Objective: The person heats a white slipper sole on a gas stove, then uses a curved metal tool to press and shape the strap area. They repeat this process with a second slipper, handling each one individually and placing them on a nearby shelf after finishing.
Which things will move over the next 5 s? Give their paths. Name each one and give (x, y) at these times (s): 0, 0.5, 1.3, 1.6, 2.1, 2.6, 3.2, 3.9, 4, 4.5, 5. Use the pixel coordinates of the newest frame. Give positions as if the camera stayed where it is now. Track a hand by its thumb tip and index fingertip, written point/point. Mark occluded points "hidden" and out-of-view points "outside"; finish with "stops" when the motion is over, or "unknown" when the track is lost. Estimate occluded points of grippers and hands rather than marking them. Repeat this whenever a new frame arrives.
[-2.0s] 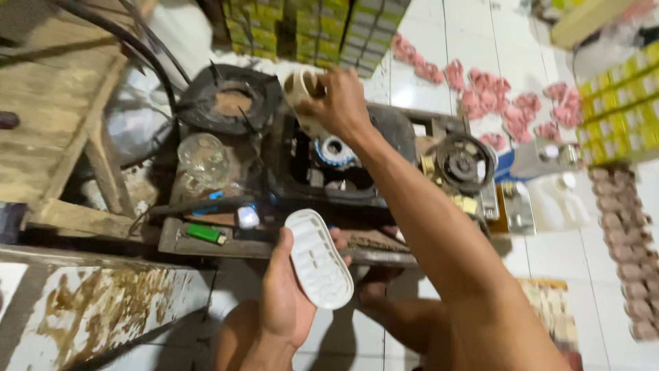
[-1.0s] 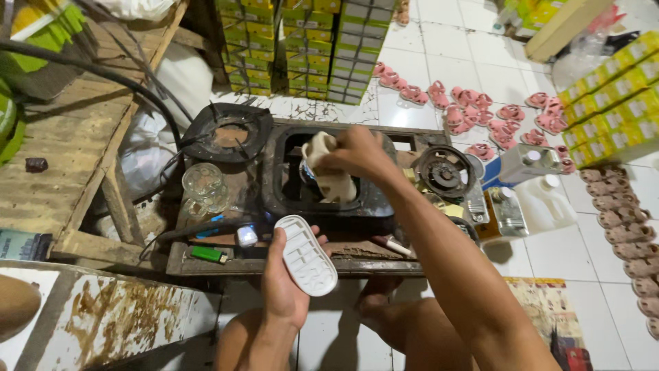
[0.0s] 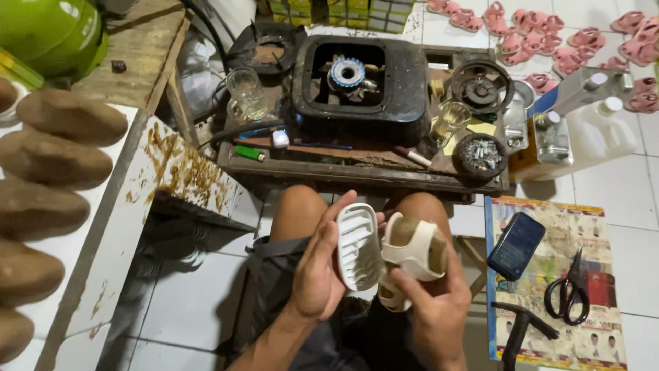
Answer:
white rubber sole: (358, 246) (348, 254) (348, 254) (347, 281) (345, 295) (344, 305) (342, 303) (346, 304) (345, 304) (346, 310) (358, 322)
cream sandal upper on wooden last: (410, 258) (373, 266) (364, 273) (359, 306) (360, 318) (358, 328) (358, 327) (363, 326) (363, 326) (365, 329) (383, 344)
left hand: (327, 222)/(353, 195) (331, 245)/(351, 214) (328, 250)/(351, 225) (318, 281)/(345, 252) (319, 297)/(346, 265) (314, 309)/(342, 275) (314, 305)/(345, 274) (317, 309)/(345, 280) (316, 311)/(345, 280) (316, 321)/(344, 286) (316, 310)/(341, 307)
right hand: (400, 271)/(425, 229) (355, 291)/(396, 243) (342, 295)/(382, 253) (336, 324)/(381, 285) (336, 338)/(383, 296) (330, 349)/(379, 307) (330, 349)/(376, 304) (337, 348)/(383, 303) (340, 349)/(384, 303) (343, 358)/(386, 305) (366, 368)/(393, 316)

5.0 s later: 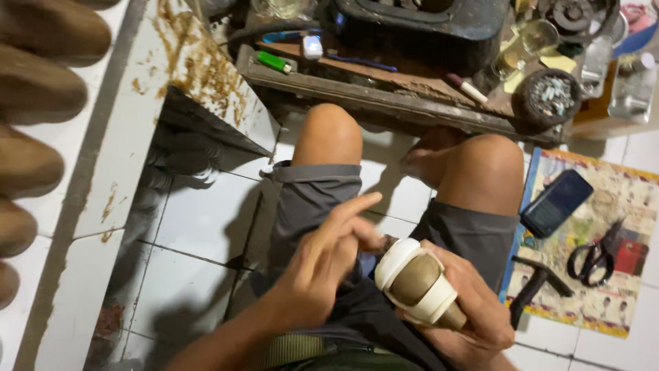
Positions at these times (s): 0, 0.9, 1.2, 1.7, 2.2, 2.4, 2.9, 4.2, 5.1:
white rubber sole: (396, 263) (432, 313) (401, 301) (396, 297) (395, 295) (395, 296) (399, 306) (440, 154) (436, 237)
cream sandal upper on wooden last: (423, 290) (452, 342) (409, 339) (399, 337) (395, 335) (396, 337) (399, 339) (450, 141) (410, 233)
left hand: (357, 245)/(379, 246) (406, 355)/(432, 282) (385, 295)/(415, 287) (371, 296)/(391, 292) (364, 294)/(389, 297) (363, 296)/(389, 298) (394, 351)/(401, 308) (460, 169)/(468, 121) (394, 211)/(401, 178)
right hand: (398, 309)/(444, 263) (476, 340)/(471, 295) (422, 344)/(435, 299) (403, 334)/(424, 297) (399, 329)/(418, 295) (399, 331)/(419, 298) (399, 339)/(437, 282) (469, 166)/(483, 146) (402, 285)/(411, 239)

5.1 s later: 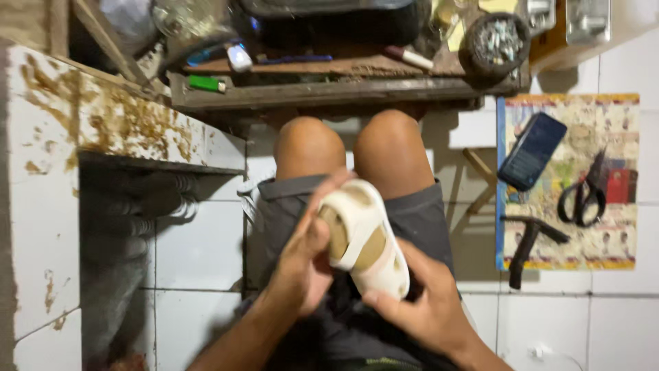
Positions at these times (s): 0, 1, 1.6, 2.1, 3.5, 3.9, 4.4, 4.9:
white rubber sole: (389, 237) (391, 267) (401, 260) (404, 272) (387, 237) stops
cream sandal upper on wooden last: (362, 239) (366, 278) (395, 298) (402, 317) (367, 244) (365, 242) stops
dark cobbler's hammer: (530, 236) (530, 236) (530, 236) (525, 239) (443, 238) (454, 240) (464, 218) (468, 223)
left hand: (327, 230)/(341, 184) (365, 281)/(368, 233) (426, 318)/(404, 271) (438, 348)/(412, 274) (376, 248)/(381, 218) (359, 235)/(375, 205) (353, 221)/(374, 197) (352, 211)/(378, 194)
right hand: (369, 292)/(372, 240) (401, 269)/(390, 238) (450, 248)/(463, 206) (515, 232)/(530, 214) (395, 239)/(392, 201) (413, 232)/(405, 198) (428, 223)/(407, 214) (422, 228)/(403, 221)

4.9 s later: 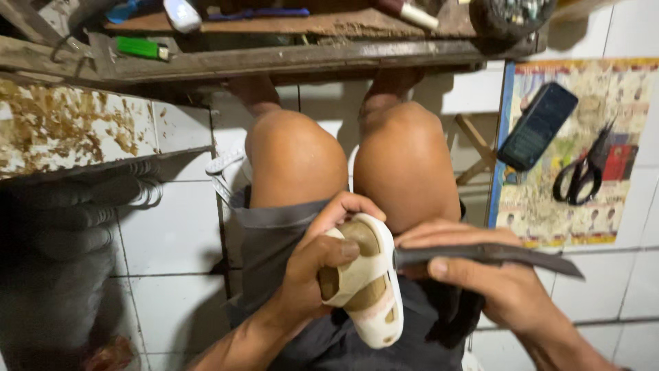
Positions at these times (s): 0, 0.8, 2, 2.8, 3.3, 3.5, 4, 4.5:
white rubber sole: (392, 276) (389, 275) (394, 251) (376, 275) (400, 269) (386, 268) (372, 270) (353, 262)
cream sandal upper on wooden last: (362, 280) (358, 277) (365, 262) (346, 289) (373, 274) (359, 274) (348, 269) (336, 256)
dark cobbler's hammer: (484, 257) (483, 292) (503, 356) (511, 259) (491, 208) (488, 204) (540, 193) (552, 175)
left hand: (346, 250)/(376, 218) (338, 242)/(372, 211) (306, 228)/(339, 198) (351, 285)/(357, 229) (392, 304)/(377, 248) (378, 299)/(371, 242) (356, 284)/(355, 243) (350, 264)/(347, 250)
right hand: (430, 265)/(405, 249) (434, 299)/(409, 281) (464, 330)/(438, 290) (487, 257)/(428, 243) (456, 233)/(416, 230) (449, 229)/(410, 227) (491, 224)/(447, 220) (504, 214)/(459, 210)

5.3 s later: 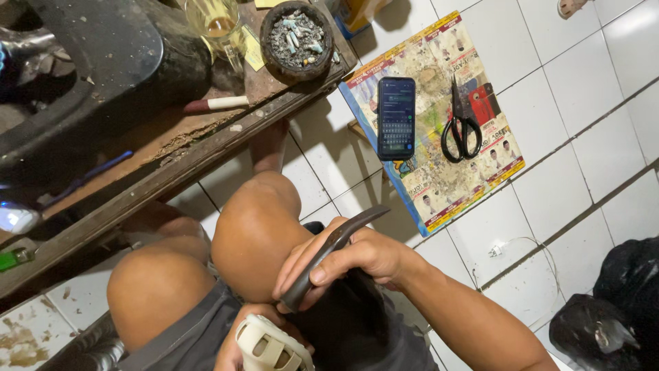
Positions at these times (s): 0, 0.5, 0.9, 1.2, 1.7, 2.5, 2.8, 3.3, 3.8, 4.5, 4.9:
white rubber sole: (292, 343) (291, 343) (294, 353) (314, 351) (307, 351) (297, 355) (291, 352) (283, 347) (283, 345) (275, 348) (270, 347)
cream sandal upper on wooden last: (269, 348) (270, 356) outside outside outside outside outside (259, 368) (258, 364) (250, 367) (245, 366)
dark cobbler's hammer: (335, 245) (332, 259) (337, 274) (340, 276) (327, 266) (341, 282) (360, 304) (376, 334) (390, 351) (397, 366) (379, 351)
left hand: (246, 365)/(274, 318) outside/(276, 325) outside/(272, 329) outside/(287, 333) outside/(289, 336) (270, 366)/(280, 335) (257, 347)/(281, 331) (247, 342)/(274, 330) (244, 336)/(271, 326) (229, 341)/(263, 324) (236, 348)/(261, 331)
right hand: (324, 280)/(293, 293) (315, 292)/(289, 296) (316, 304)/(289, 304) (322, 308)/(293, 310) (317, 314)/(297, 316) (316, 328)/(294, 317) (319, 338)/(298, 319) (322, 345)/(306, 319) (332, 367)/(316, 345) outside/(328, 351) (327, 368)/(311, 342)

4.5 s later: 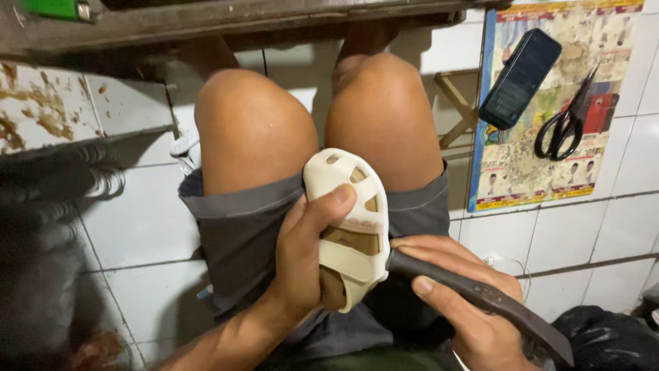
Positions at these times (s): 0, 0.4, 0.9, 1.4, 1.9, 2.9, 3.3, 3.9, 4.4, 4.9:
white rubber sole: (383, 222) (378, 218) (365, 235) (363, 231) (364, 230) (371, 240) (362, 224) (365, 220) stops
cream sandal upper on wooden last: (346, 229) (340, 226) (328, 237) (330, 236) (331, 238) (332, 245) (321, 230) (328, 227) stops
dark cobbler's hammer: (482, 296) (482, 275) (511, 204) (511, 175) stops
black smartphone: (520, 79) (520, 79) (520, 79) (520, 79) (521, 69) (419, 185) (449, 187) outside outside hidden
left hand: (342, 191)/(367, 196) (345, 202)/(363, 201) (320, 206)/(340, 191) (323, 204)/(346, 198) (322, 210)/(340, 193) (327, 232)/(352, 181) (300, 198)/(335, 167) (316, 197)/(338, 171) (310, 200)/(339, 178) (311, 203)/(332, 175)
right hand: (419, 285)/(404, 256) (413, 267)/(398, 238) (483, 188)/(473, 165) (511, 161)/(536, 148) (490, 79)/(543, 78) (461, 188)/(443, 158) (509, 200)/(498, 168) outside outside outside

